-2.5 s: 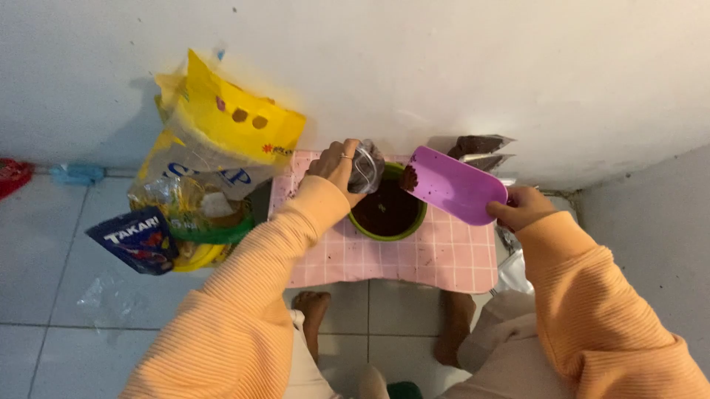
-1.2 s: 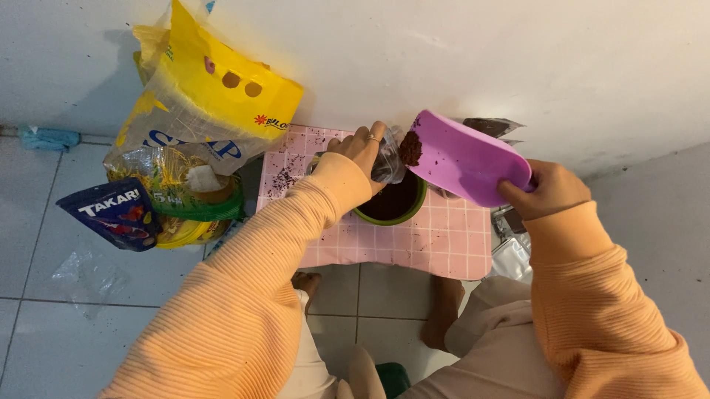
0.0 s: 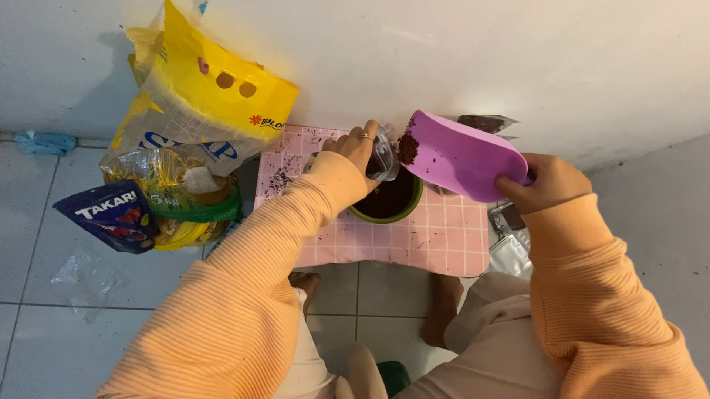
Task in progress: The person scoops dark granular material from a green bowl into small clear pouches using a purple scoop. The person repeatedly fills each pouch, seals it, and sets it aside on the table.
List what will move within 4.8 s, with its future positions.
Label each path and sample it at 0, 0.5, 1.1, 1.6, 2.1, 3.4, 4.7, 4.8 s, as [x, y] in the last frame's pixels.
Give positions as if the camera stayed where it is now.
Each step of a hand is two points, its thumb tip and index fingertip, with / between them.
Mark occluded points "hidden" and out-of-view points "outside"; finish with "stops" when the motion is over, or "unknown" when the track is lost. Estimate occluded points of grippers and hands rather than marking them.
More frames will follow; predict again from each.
purple plastic scoop: [468, 160] [468, 161] [468, 161] [466, 158] [455, 160] [447, 169] [472, 166] [472, 163]
clear zip pouch of dark granules: [382, 156] [383, 158] [383, 162] [384, 162] [382, 157] [366, 162] [385, 164] [385, 163]
left hand: [378, 181]/[374, 135] [378, 185]/[375, 138] [377, 186]/[377, 139] [378, 189]/[376, 141] [375, 187]/[369, 138] [360, 189]/[359, 139] [385, 190]/[375, 144] [382, 191]/[374, 143]
right hand: [507, 184]/[517, 192] [507, 184]/[521, 194] [505, 182]/[522, 193] [505, 178]/[523, 189] [492, 174]/[509, 185] [467, 181]/[479, 183] [513, 187]/[531, 196] [516, 188]/[529, 194]

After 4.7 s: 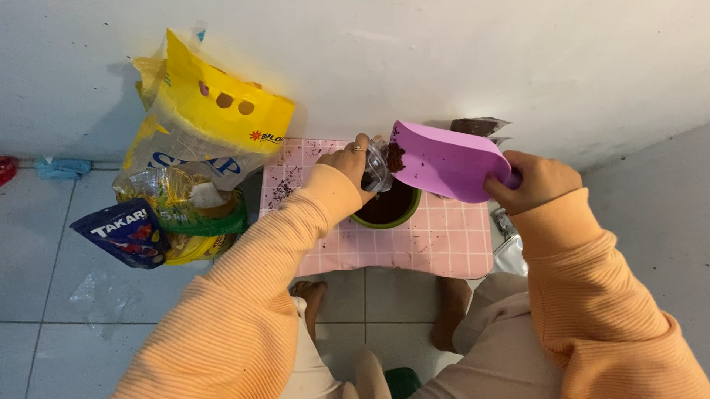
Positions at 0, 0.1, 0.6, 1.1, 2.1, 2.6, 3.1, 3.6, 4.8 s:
purple plastic scoop: [455, 164] [455, 162] [454, 163] [454, 162] [449, 167] [441, 171] [432, 175] [409, 191] [393, 194]
clear zip pouch of dark granules: [375, 167] [374, 167] [375, 168] [376, 168] [378, 169] [375, 168] [362, 153] [357, 148] [357, 147]
left hand: [376, 193]/[364, 150] [374, 194]/[363, 148] [373, 195]/[362, 148] [372, 196]/[363, 148] [380, 191]/[364, 146] [377, 182]/[363, 149] [362, 175]/[342, 143] stops
right hand: [495, 182]/[513, 190] [498, 183]/[511, 188] [496, 179]/[524, 183] [499, 177]/[524, 186] [499, 182]/[513, 194] [479, 181]/[499, 192] [462, 201]/[470, 186] [456, 211]/[448, 201] [406, 211]/[415, 211]

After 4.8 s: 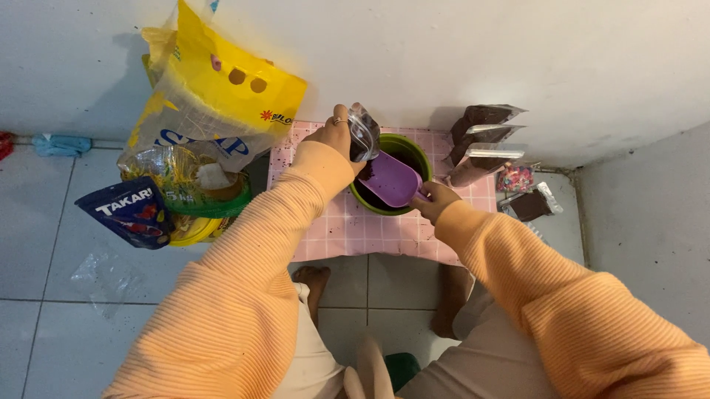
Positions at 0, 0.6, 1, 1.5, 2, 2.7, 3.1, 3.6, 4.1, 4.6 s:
purple plastic scoop: [396, 183] [423, 175] [458, 161] [455, 170] [454, 168] [460, 167] [451, 175] [456, 155] [396, 168] [409, 189]
clear zip pouch of dark granules: [363, 133] [362, 135] [373, 149] [382, 158] [383, 157] [387, 156] [386, 158] [380, 150] [375, 125] [380, 93]
left hand: [362, 160]/[344, 124] [360, 162]/[343, 125] [366, 172]/[357, 135] [373, 181]/[368, 143] [373, 179]/[367, 145] [378, 179]/[374, 135] [377, 184]/[376, 129] [374, 176]/[363, 136] [377, 153]/[360, 114] [416, 109]/[370, 82]
right hand: [409, 201]/[418, 202] [442, 205]/[449, 199] [482, 197]/[487, 194] [479, 203]/[501, 206] [479, 206]/[501, 206] [487, 205]/[501, 192] [482, 208]/[504, 207] [479, 189]/[502, 195] [409, 168]/[427, 172] [378, 158]/[391, 132]

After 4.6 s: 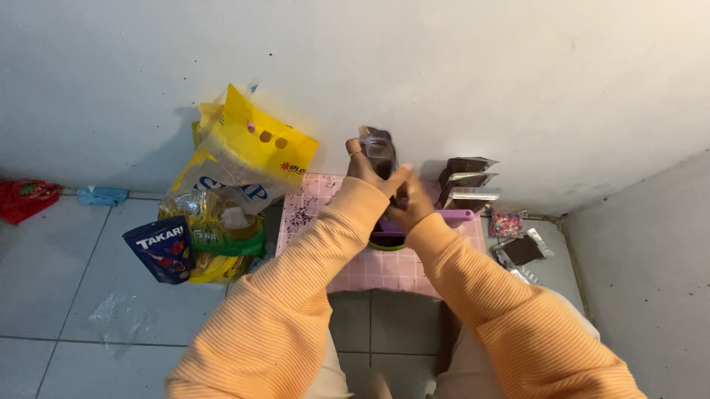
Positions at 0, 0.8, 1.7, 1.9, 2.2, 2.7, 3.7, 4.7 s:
clear zip pouch of dark granules: [379, 155] [427, 156] [434, 156] [436, 149] [432, 144] [431, 153] [442, 162] [410, 142]
left hand: [407, 166]/[371, 147] [417, 188]/[402, 172] [423, 213]/[401, 198] [424, 210]/[402, 197] [424, 210]/[397, 196] [434, 197]/[409, 184] [405, 167]/[406, 168] [372, 156]/[381, 155]
right hand: [380, 206]/[390, 186] [414, 180]/[427, 177] [423, 183]/[437, 186] [420, 184]/[440, 188] [420, 188]/[436, 184] [428, 176]/[445, 190] [441, 170]/[448, 172] [439, 169]/[434, 152]

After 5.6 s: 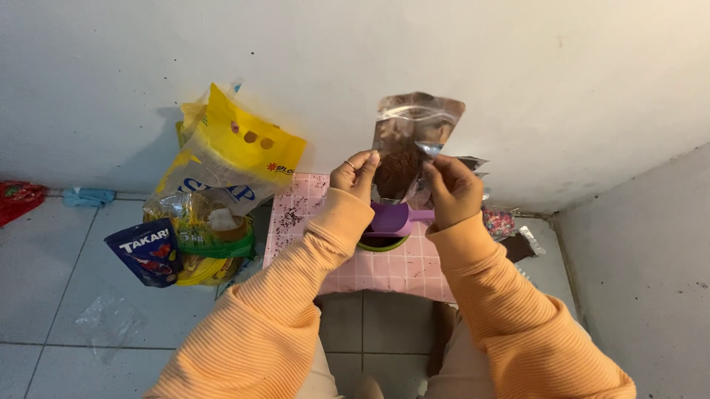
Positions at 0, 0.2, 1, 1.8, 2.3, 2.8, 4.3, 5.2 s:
clear zip pouch of dark granules: [409, 146] [412, 144] [408, 143] [409, 174] [400, 177] [401, 183] [388, 189] [396, 199]
left hand: [376, 154]/[383, 151] [377, 150]/[379, 145] [371, 153]/[373, 154] [390, 165]/[389, 160] [394, 161]/[391, 161] [399, 167]/[386, 171] [381, 200]/[380, 163] [394, 180]/[396, 162]
right hand: [427, 165]/[427, 156] [433, 163]/[432, 161] [435, 155]/[436, 150] [423, 168]/[430, 177] [411, 178]/[414, 183] [378, 233]/[380, 200] [402, 208]/[404, 184] [399, 197]/[400, 196]

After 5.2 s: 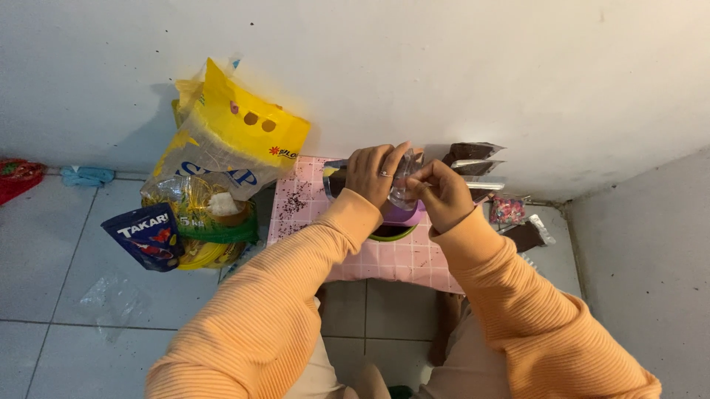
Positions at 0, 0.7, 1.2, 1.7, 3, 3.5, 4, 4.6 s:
clear zip pouch of dark granules: [404, 183] [397, 194] [394, 192] [402, 189] [398, 196] [387, 192] [370, 181] [360, 174]
left hand: [403, 163]/[405, 143] [398, 222]/[403, 173] [399, 223]/[398, 169] [411, 211]/[400, 160] [394, 242]/[406, 192] [367, 216]/[369, 176] [350, 160]/[339, 169] [313, 196]/[328, 155]
right hand: [407, 181]/[408, 180] [426, 207]/[401, 194] [397, 217]/[400, 204] [406, 198]/[402, 198] [414, 197]/[397, 170] [400, 220]/[399, 188] [415, 194]/[402, 191] [428, 195]/[426, 186]

